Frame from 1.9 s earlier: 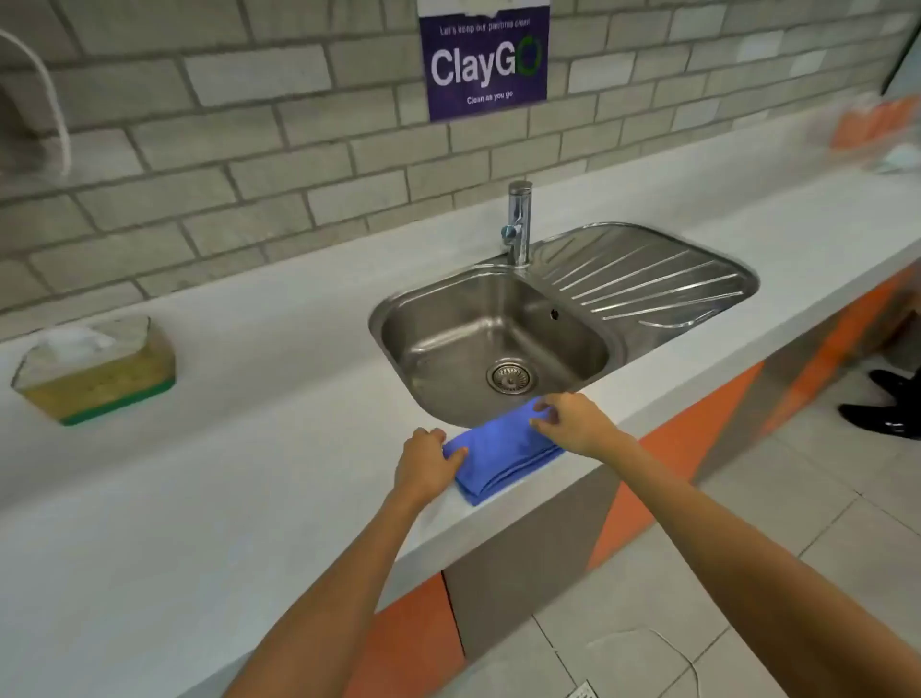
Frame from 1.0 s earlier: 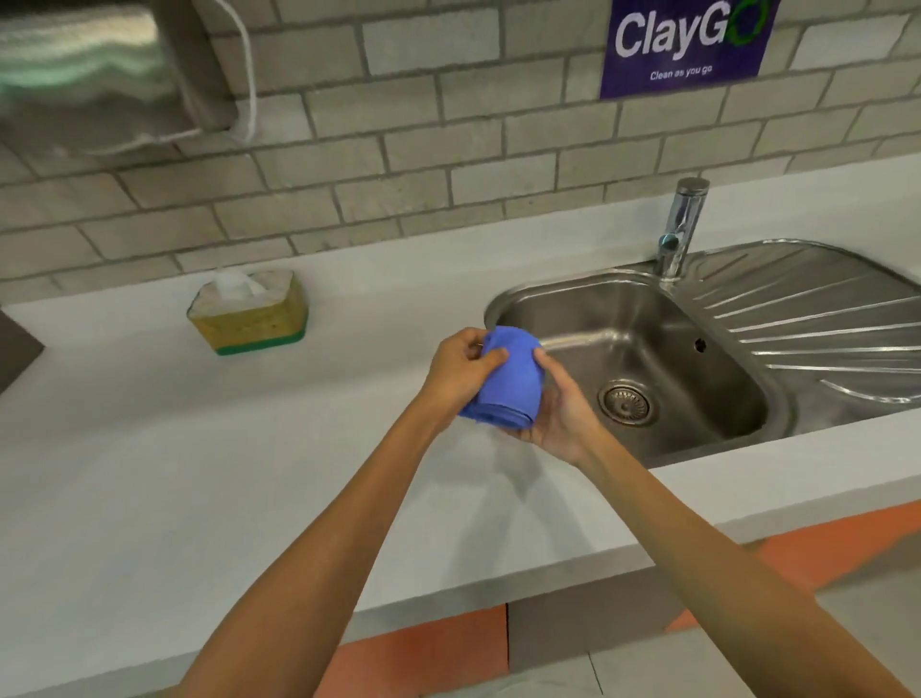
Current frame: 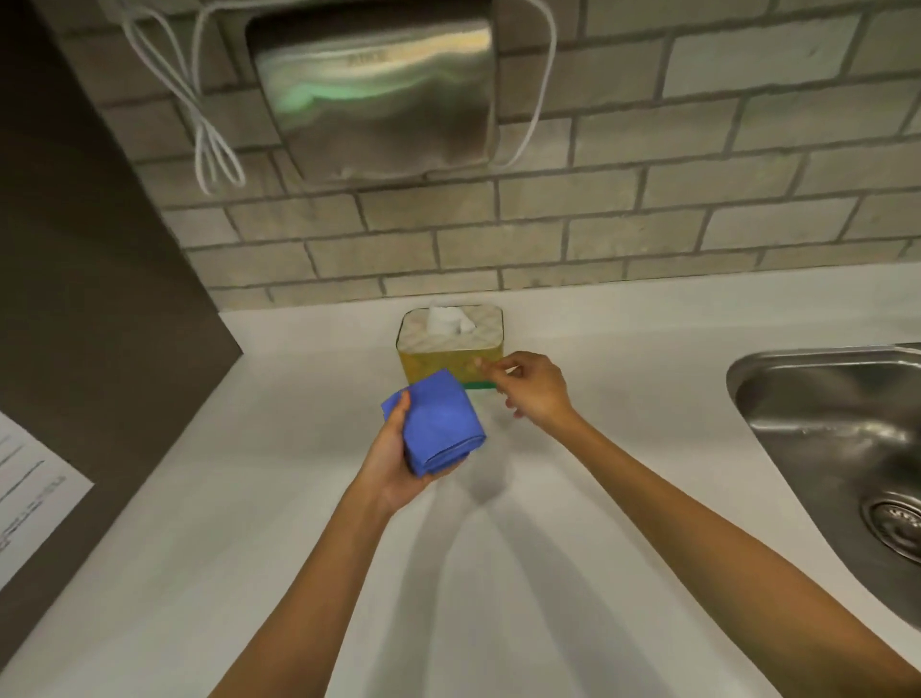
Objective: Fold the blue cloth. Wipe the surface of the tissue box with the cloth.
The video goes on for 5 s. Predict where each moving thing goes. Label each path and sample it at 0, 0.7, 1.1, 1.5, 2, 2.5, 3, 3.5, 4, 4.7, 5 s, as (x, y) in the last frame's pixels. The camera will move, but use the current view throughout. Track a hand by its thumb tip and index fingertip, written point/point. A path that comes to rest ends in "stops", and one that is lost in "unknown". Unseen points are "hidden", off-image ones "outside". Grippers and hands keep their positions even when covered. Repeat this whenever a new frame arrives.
blue cloth: (437, 423) (387, 355) (394, 366) (389, 404) (394, 395) (404, 378) (420, 392) (425, 396) (436, 407) (433, 410) (440, 399)
yellow and green tissue box: (450, 347) (451, 346) (461, 361) (470, 411) (472, 411) (480, 406) (494, 427) (494, 429) (492, 426) (480, 424) (480, 426)
left hand: (407, 394)/(441, 401) (390, 331)/(390, 344) (402, 346)/(401, 356) (396, 376)/(402, 395) (400, 362)/(402, 392) (400, 365)/(406, 364) (457, 387)/(443, 378) (450, 398)/(422, 370) (455, 420)/(448, 380) (453, 407)/(442, 379) (461, 395)/(452, 369)
right hand: (473, 356)/(489, 372) (495, 334)/(492, 335) (501, 349)/(505, 347) (515, 372)/(527, 388) (520, 365)/(532, 366) (509, 366)/(511, 370) (515, 387)/(527, 376) (518, 388)/(531, 377) (514, 385)/(527, 381) (509, 392)/(534, 381) (510, 392)/(533, 381)

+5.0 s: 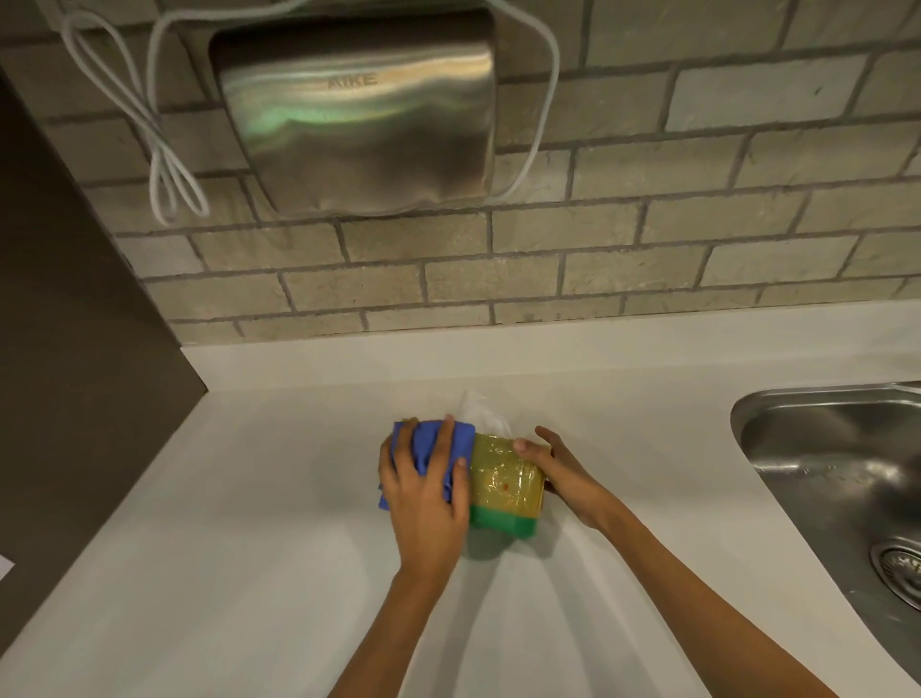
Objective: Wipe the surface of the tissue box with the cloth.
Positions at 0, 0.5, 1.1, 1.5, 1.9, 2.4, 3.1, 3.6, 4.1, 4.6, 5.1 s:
blue cloth: (430, 459) (433, 472) (492, 496) (439, 465) (445, 463) (414, 503) (388, 500) (416, 530) (397, 504) (391, 489) (403, 469)
yellow and green tissue box: (473, 481) (469, 469) (471, 463) (465, 455) (465, 448) (459, 465) (459, 470) (462, 469) (485, 488) (489, 486) (490, 479)
left hand: (455, 456)/(444, 423) (456, 464)/(444, 437) (529, 505)/(518, 459) (454, 463)/(422, 443) (443, 459)/(419, 439) (430, 470)/(411, 470) (406, 475)/(387, 475) (440, 501)/(404, 488) (414, 464)/(408, 473) (425, 438)/(414, 476) (406, 425)/(416, 441)
right hand: (508, 445)/(530, 427) (509, 441)/(532, 425) (512, 441)/(537, 424) (478, 450)/(540, 411) (477, 447)/(542, 412) (467, 496)/(515, 435) (544, 418)/(550, 409) (528, 431)/(514, 423) (545, 456)/(539, 445) (547, 440)/(559, 462) (544, 427)/(521, 440)

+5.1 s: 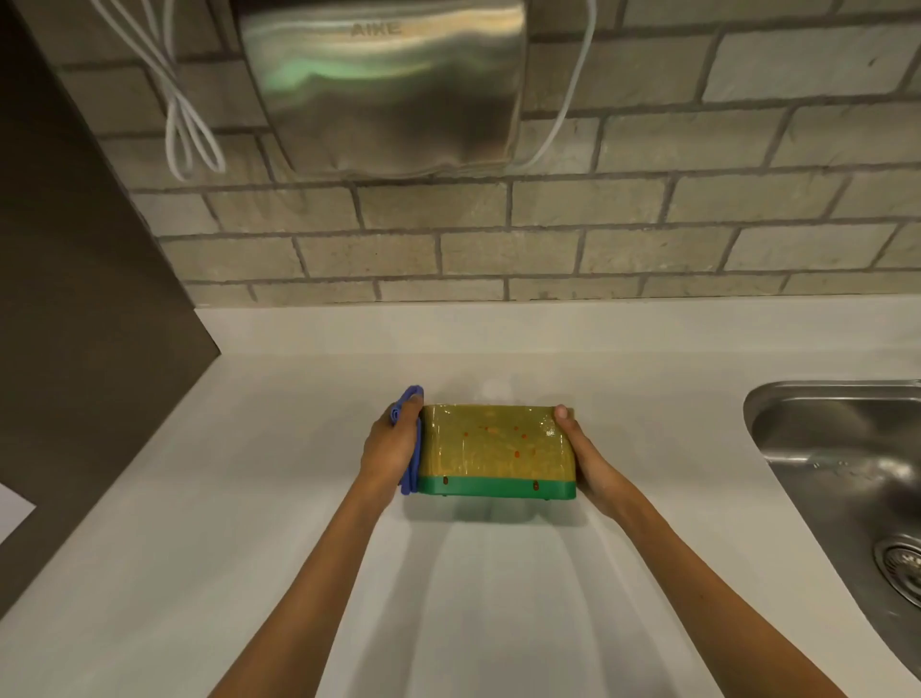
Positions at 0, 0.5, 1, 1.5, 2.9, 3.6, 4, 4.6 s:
blue cloth: (410, 438) (436, 433) (438, 430) (455, 426) (498, 474) (483, 447) (453, 442) (424, 470)
yellow and green tissue box: (497, 452) (501, 450) (496, 452) (491, 449) (485, 440) (488, 442) (492, 430) (476, 430)
left hand: (416, 395)/(424, 411) (468, 433)/(448, 395) (464, 434)/(456, 395) (488, 434)/(485, 396) (529, 494)/(519, 449) (521, 456)/(510, 420) (494, 428)/(442, 411) (419, 438)/(417, 449)
right hand: (554, 403)/(529, 417) (552, 413)/(527, 428) (544, 419)/(526, 432) (540, 416)/(524, 430) (534, 419)/(525, 450) (532, 422)/(522, 435) (539, 420)/(557, 410) (482, 495)/(518, 451)

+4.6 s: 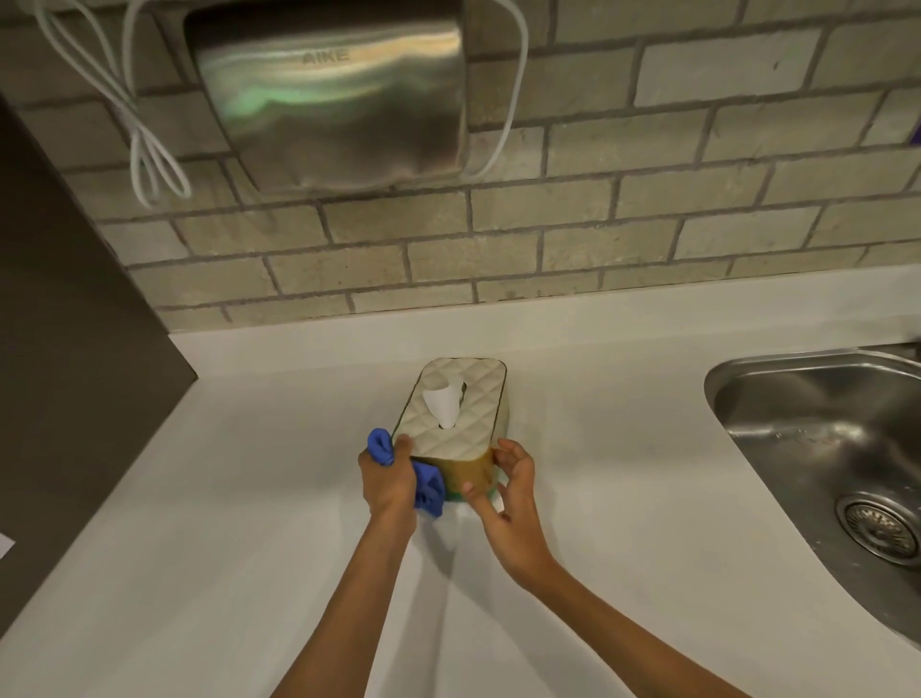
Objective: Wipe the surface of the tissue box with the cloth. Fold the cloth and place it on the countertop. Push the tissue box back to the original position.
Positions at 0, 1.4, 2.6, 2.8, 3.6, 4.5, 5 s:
blue cloth: (409, 472) (603, 512) outside outside outside hidden hidden
yellow and green tissue box: (453, 426) (465, 435) (465, 435) (465, 435) (463, 433) (444, 396) (432, 370)
left hand: (400, 438)/(398, 449) (569, 505)/(568, 502) outside/(860, 645) outside/(848, 611) (430, 457)/(423, 463) (380, 375)/(393, 392) (373, 335)/(380, 355)
right hand: (463, 485)/(493, 441) (702, 480)/(687, 501) outside outside (550, 412)/(551, 405) (494, 383)/(498, 379) (467, 365)/(484, 360)

